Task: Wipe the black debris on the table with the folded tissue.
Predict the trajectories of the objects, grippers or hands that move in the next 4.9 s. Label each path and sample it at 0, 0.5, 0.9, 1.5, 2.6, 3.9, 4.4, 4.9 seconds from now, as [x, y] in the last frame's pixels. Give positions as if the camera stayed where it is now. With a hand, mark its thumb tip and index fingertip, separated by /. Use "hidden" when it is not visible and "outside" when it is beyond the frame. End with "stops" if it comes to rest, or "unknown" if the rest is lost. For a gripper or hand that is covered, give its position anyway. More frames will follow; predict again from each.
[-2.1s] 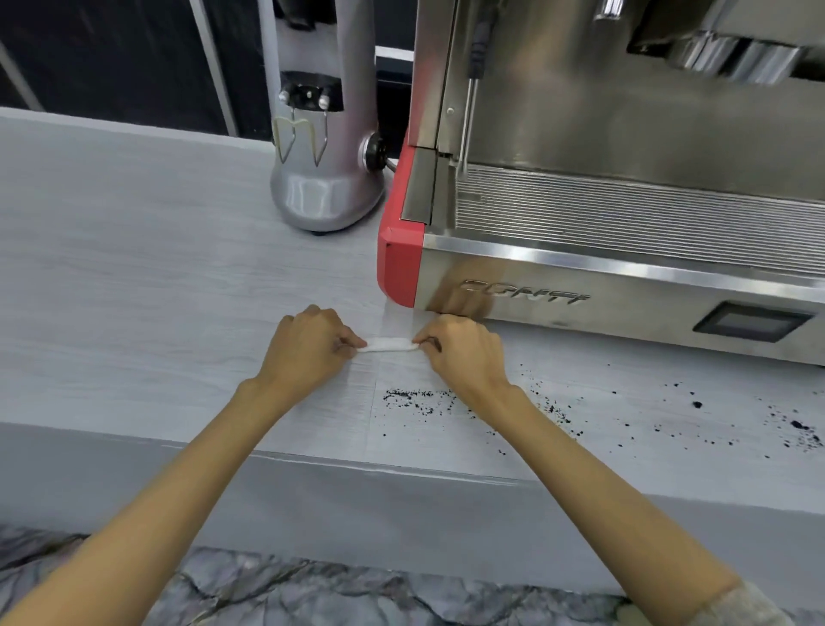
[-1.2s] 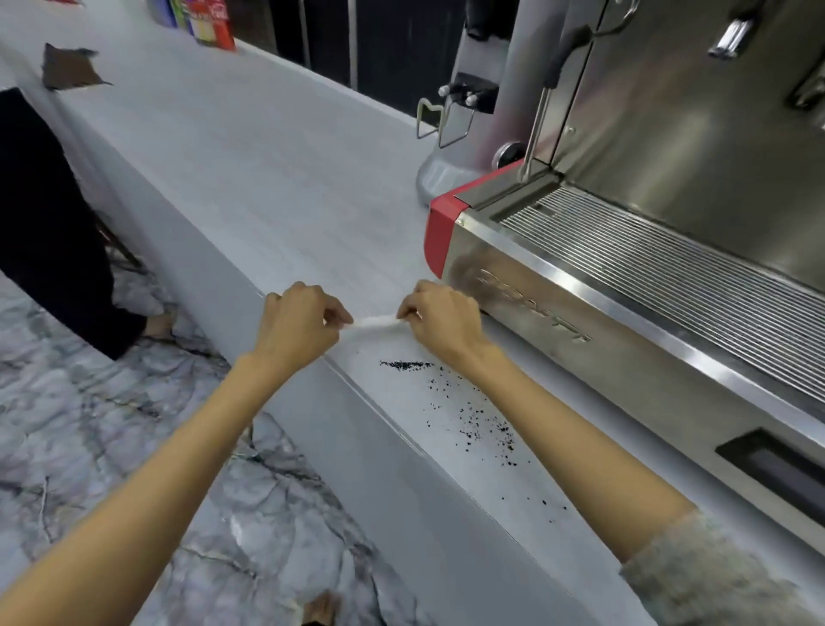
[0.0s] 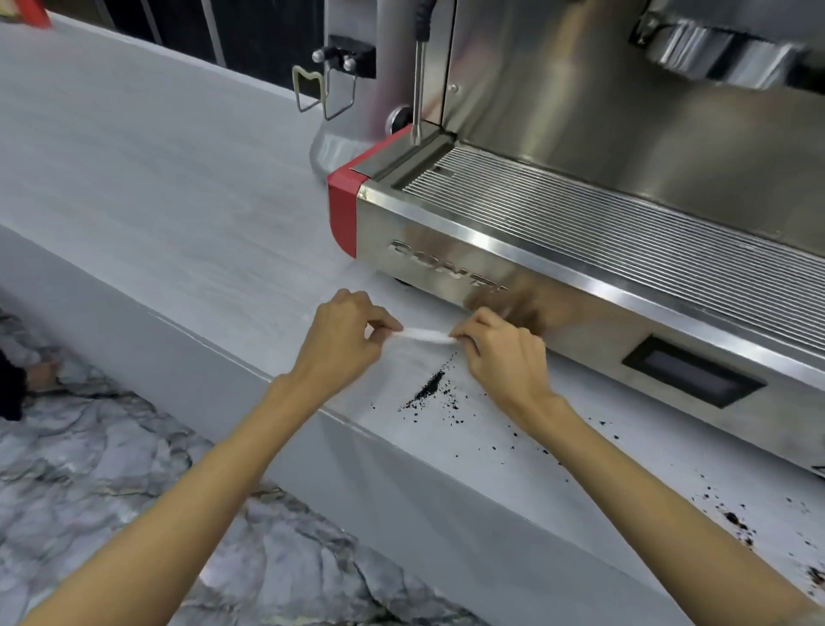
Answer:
folded white tissue: [424, 336] [450, 372] [439, 340] [431, 345] [378, 376] [558, 399] [574, 390] [592, 437]
left hand: [385, 324]/[400, 321] [409, 350]/[429, 357] [397, 320]/[416, 322] [390, 327]/[408, 329] [347, 406]/[362, 399] [511, 396]/[528, 390] [538, 369]/[548, 365] [542, 408]/[558, 412]
right hand: [465, 332]/[452, 327] [498, 372]/[482, 369] [487, 342]/[469, 338] [476, 345]/[461, 339] [400, 336]/[385, 346] [603, 396]/[588, 392] [628, 454]/[607, 433] [648, 444]/[632, 440]

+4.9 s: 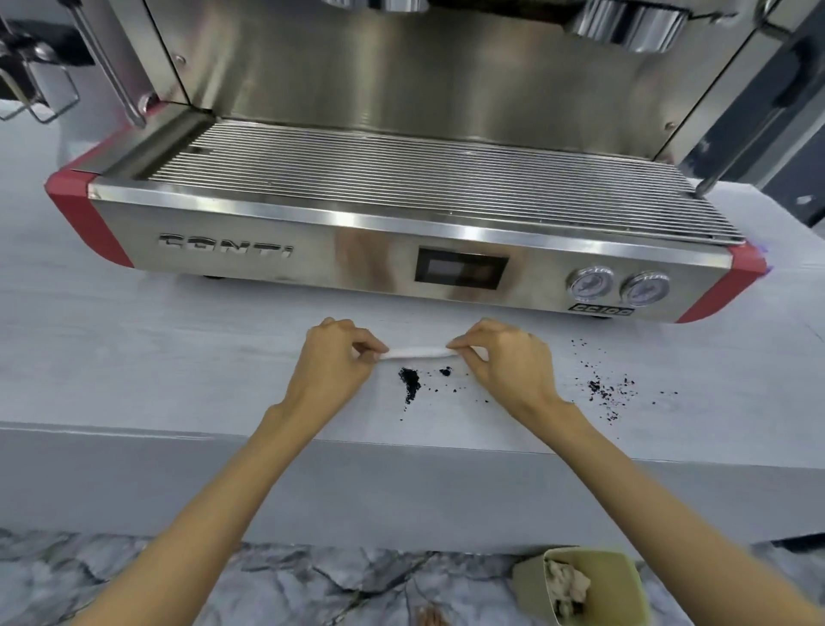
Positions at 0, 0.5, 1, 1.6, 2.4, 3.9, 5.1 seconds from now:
folded white tissue: [418, 352] [415, 375] [330, 358] [424, 378] [532, 347] [567, 381] [590, 393]
black debris: [410, 382] [413, 389] [409, 388] [431, 388] [545, 390] [545, 399] [609, 398]
left hand: [369, 345]/[385, 343] [370, 365]/[384, 366] [278, 378]/[307, 366] [407, 418]/[414, 394] [494, 355]/[505, 341] [527, 369]/[540, 371] [603, 429]/[589, 415]
right hand: [459, 340]/[450, 342] [458, 359]/[447, 362] [360, 329]/[350, 331] [430, 336]/[416, 348] [566, 331]/[553, 331] [611, 367]/[594, 371] [582, 349]/[569, 359]

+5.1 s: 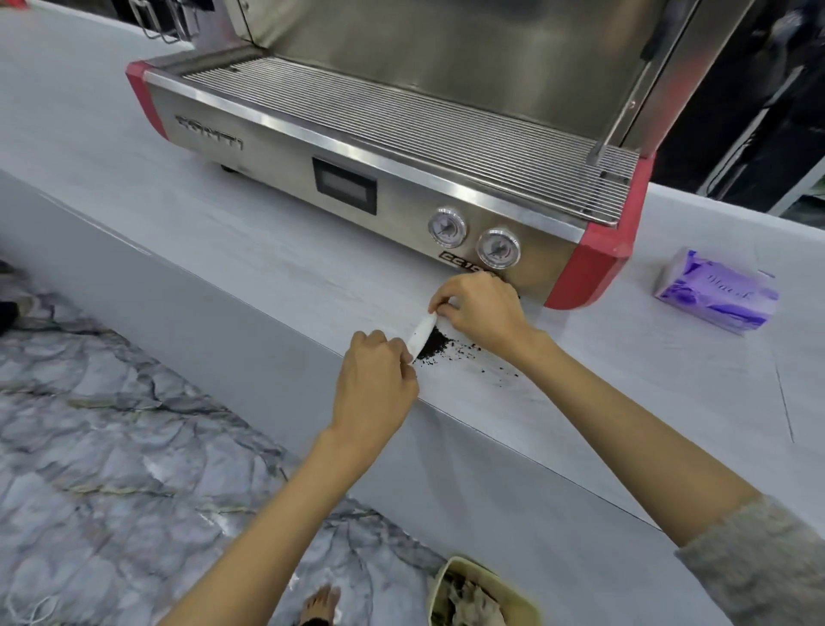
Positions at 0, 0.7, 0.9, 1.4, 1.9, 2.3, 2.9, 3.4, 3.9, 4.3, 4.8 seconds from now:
folded white tissue: [421, 334] [510, 366] [471, 342] [479, 311] [490, 323] [442, 311] [419, 324] [517, 372] [476, 368] [543, 387] [557, 348]
black debris: [434, 345] [523, 381] [515, 390] [515, 390] [515, 390] [515, 390] [515, 390] [528, 385] [530, 397] [562, 394] [563, 395]
left hand: [393, 354]/[403, 347] [473, 382]/[491, 379] [424, 344]/[445, 336] [442, 296]/[454, 292] [450, 302]/[467, 308] [401, 291]/[418, 296] [379, 334]/[397, 335] [478, 384]/[499, 386] [445, 392]/[461, 393] [532, 420]/[542, 416] [517, 350]/[534, 346]
right hand: [444, 301]/[431, 306] [541, 335]/[525, 337] [518, 322]/[503, 324] [525, 319]/[513, 313] [539, 327]/[523, 323] [487, 312]/[475, 310] [455, 299]/[442, 304] [552, 339]/[534, 342] [502, 330]/[487, 334] [557, 346]/[540, 352] [600, 334]/[581, 332]

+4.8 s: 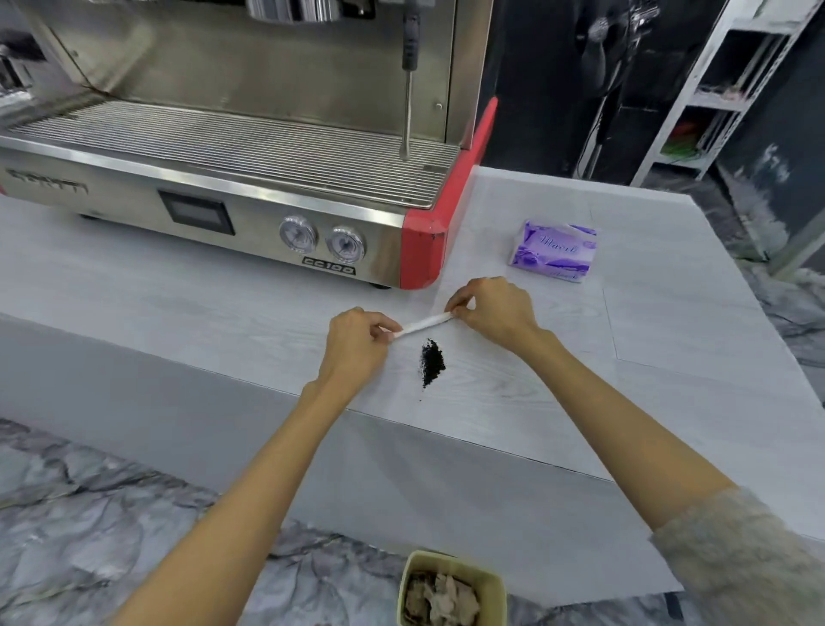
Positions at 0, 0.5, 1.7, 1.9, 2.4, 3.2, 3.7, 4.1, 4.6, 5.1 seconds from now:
folded white tissue: [423, 324] [448, 366] [409, 351] [392, 366] [455, 380] [527, 367] [521, 371] [528, 407] [545, 408] [527, 374]
black debris: [432, 363] [442, 383] [442, 384] [442, 384] [469, 387] [533, 408] [533, 408] [535, 425] [535, 424] [530, 433]
left hand: [384, 332]/[400, 326] [400, 364]/[419, 363] [368, 359]/[387, 357] [359, 391]/[375, 389] [441, 409]/[450, 405] [495, 376]/[508, 371] [476, 360]/[498, 361] [474, 387]/[502, 393] [505, 386]/[523, 390] [487, 357]/[510, 358]
right hand: [459, 303]/[445, 306] [487, 346]/[476, 350] [446, 322]/[437, 329] [413, 335]/[405, 338] [469, 345]/[460, 350] [555, 344]/[549, 347] [562, 358]/[549, 361] [571, 398]/[557, 400] [595, 415]/[580, 411] [576, 369]/[559, 369]

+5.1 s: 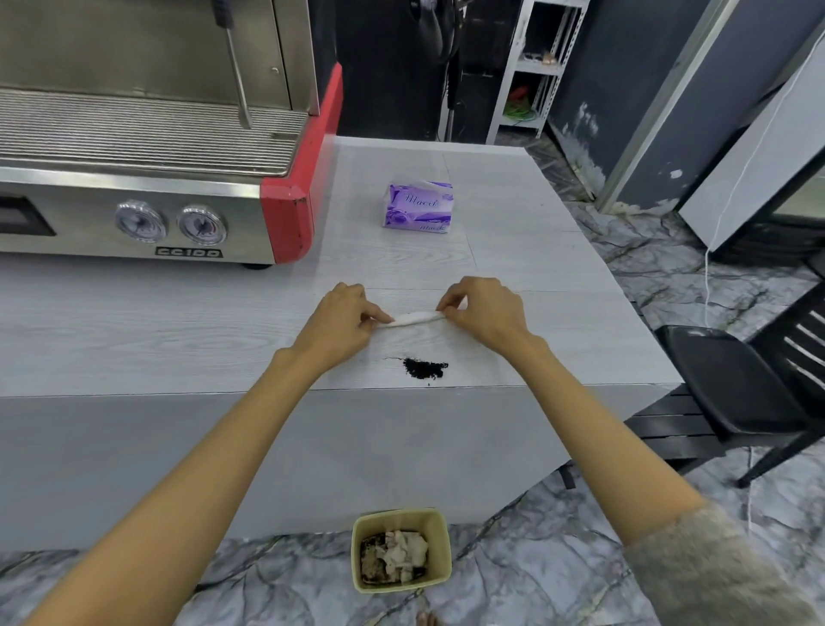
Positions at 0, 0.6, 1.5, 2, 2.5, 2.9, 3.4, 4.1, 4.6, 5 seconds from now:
folded white tissue: [412, 319] [370, 344] [455, 349] [429, 366] [418, 345] [418, 364] [411, 380] [417, 352] [417, 382] [414, 381]
black debris: [424, 369] [424, 369] [424, 369] [419, 376] [416, 376] [415, 377] [399, 391] hidden hidden hidden
left hand: [375, 312]/[396, 308] [325, 351]/[350, 344] [418, 335]/[431, 334] [394, 346]/[407, 349] [378, 335]/[398, 334] [374, 351]/[396, 352] [366, 365]/[385, 367] [363, 349]/[403, 339] [356, 376]/[398, 368] [356, 377]/[394, 368]
right hand: [451, 305]/[438, 308] [407, 318]/[397, 324] [498, 345]/[481, 343] [471, 372]/[460, 372] [464, 342]/[450, 340] [462, 361]/[449, 360] [451, 378]/[442, 378] [451, 340]/[432, 338] [451, 371]/[437, 371] [449, 368]/[433, 370]

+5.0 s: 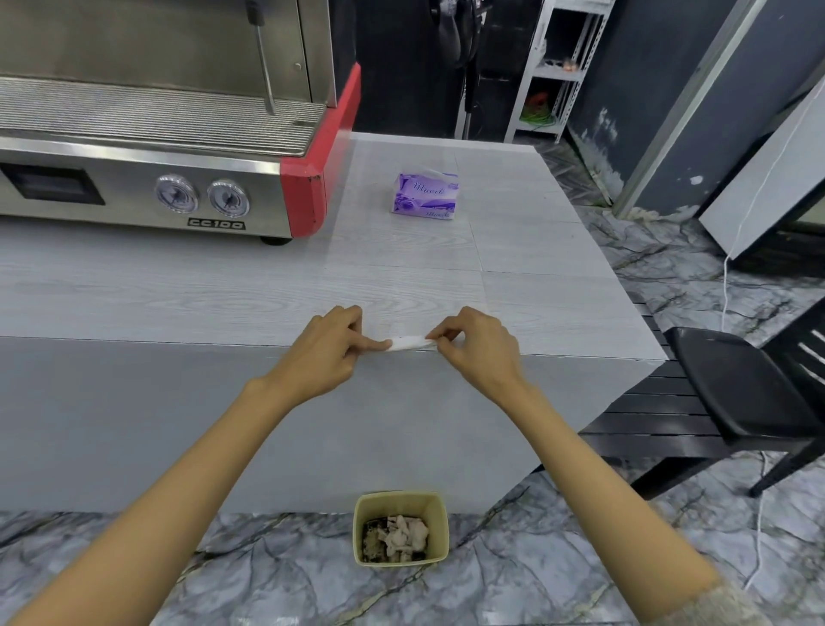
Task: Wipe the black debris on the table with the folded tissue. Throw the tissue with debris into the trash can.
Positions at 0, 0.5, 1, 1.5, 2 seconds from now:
folded white tissue: [410, 343] [407, 338] [416, 437] [406, 521] [386, 526]
left hand: [358, 337]/[393, 331] [360, 334]/[384, 323] [377, 442]/[378, 438] [378, 522]/[381, 512] [378, 535]/[380, 521]
right hand: [442, 334]/[428, 335] [445, 330]/[437, 325] [457, 432]/[453, 430] [436, 522]/[430, 523] [417, 535]/[421, 521]

